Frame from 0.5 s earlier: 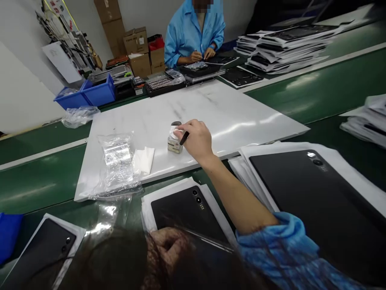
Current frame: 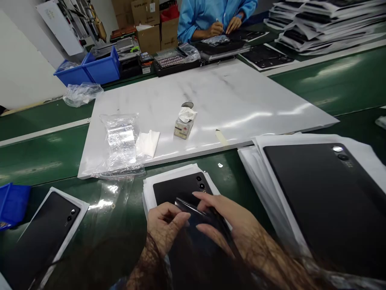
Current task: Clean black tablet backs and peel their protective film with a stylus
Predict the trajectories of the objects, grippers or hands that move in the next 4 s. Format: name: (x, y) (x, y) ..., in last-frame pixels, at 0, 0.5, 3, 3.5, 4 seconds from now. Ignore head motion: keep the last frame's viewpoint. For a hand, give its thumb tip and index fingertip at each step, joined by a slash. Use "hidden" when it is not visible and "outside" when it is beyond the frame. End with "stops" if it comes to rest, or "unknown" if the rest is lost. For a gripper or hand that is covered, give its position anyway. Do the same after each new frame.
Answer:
black tweezer-like stylus: (222, 227) (263, 223) (234, 183) (234, 184) (253, 216)
clear plastic film sheet: (202, 238) (205, 246) hidden hidden (210, 234)
left hand: (187, 215)/(185, 220) (194, 218)/(195, 218) unknown
right hand: (201, 216)/(194, 193) (228, 212)/(223, 214) (212, 177)/(222, 183) (211, 176)/(222, 183) (219, 218)/(229, 221)

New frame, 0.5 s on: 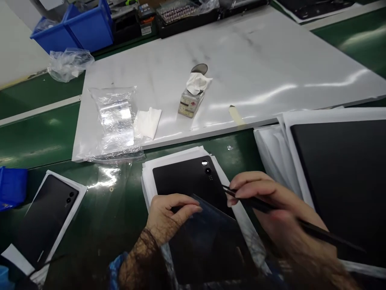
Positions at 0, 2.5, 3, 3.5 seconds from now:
black tweezer-like stylus: (289, 218) (248, 167) (248, 168) (272, 207)
clear plastic film sheet: (208, 234) hidden hidden (216, 224)
right hand: (243, 204)/(234, 203) (221, 160)/(232, 167) (220, 159)/(232, 166) (227, 206)/(239, 211)

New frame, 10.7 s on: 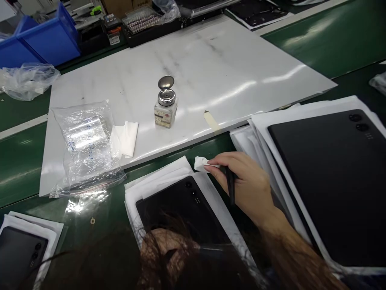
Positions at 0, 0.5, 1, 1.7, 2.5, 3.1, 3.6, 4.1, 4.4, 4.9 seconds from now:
crumpled white wipe: (201, 164) (175, 119) (166, 95) stops
black tweezer-like stylus: (230, 184) (206, 138) (256, 152) (242, 211) (262, 233) (226, 183) (226, 184) (251, 204) (247, 204) (268, 219)
clear plastic film sheet: hidden hidden (189, 252) (196, 263) (198, 263) (199, 254) (199, 253) (202, 257) stops
right hand: (204, 163)/(203, 166) (183, 116)/(183, 118) (252, 120)/(199, 120) (198, 225)/(214, 223) (205, 229)/(223, 240) (198, 178)/(211, 184) (194, 180)/(210, 185) (222, 210)/(231, 208) (214, 218)/(229, 221) (224, 230)/(238, 234)

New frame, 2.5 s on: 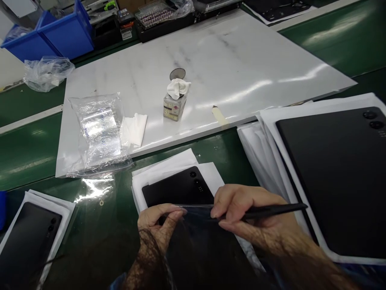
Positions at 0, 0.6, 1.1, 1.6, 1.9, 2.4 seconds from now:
black tweezer-like stylus: (262, 212) (232, 173) (231, 174) (254, 189) (251, 189) (270, 201)
clear plastic film sheet: (200, 240) (201, 232) (201, 231) (204, 235) stops
left hand: (176, 208)/(180, 209) (182, 208)/(186, 212) (184, 208)/(184, 213) (182, 208)/(186, 214) (178, 208)/(185, 214) (181, 210)/(183, 214)
right hand: (209, 209)/(225, 218) (204, 167)/(217, 174) (200, 169)/(215, 175) (226, 193)/(235, 193) (218, 200)/(232, 204) (227, 211)/(240, 213)

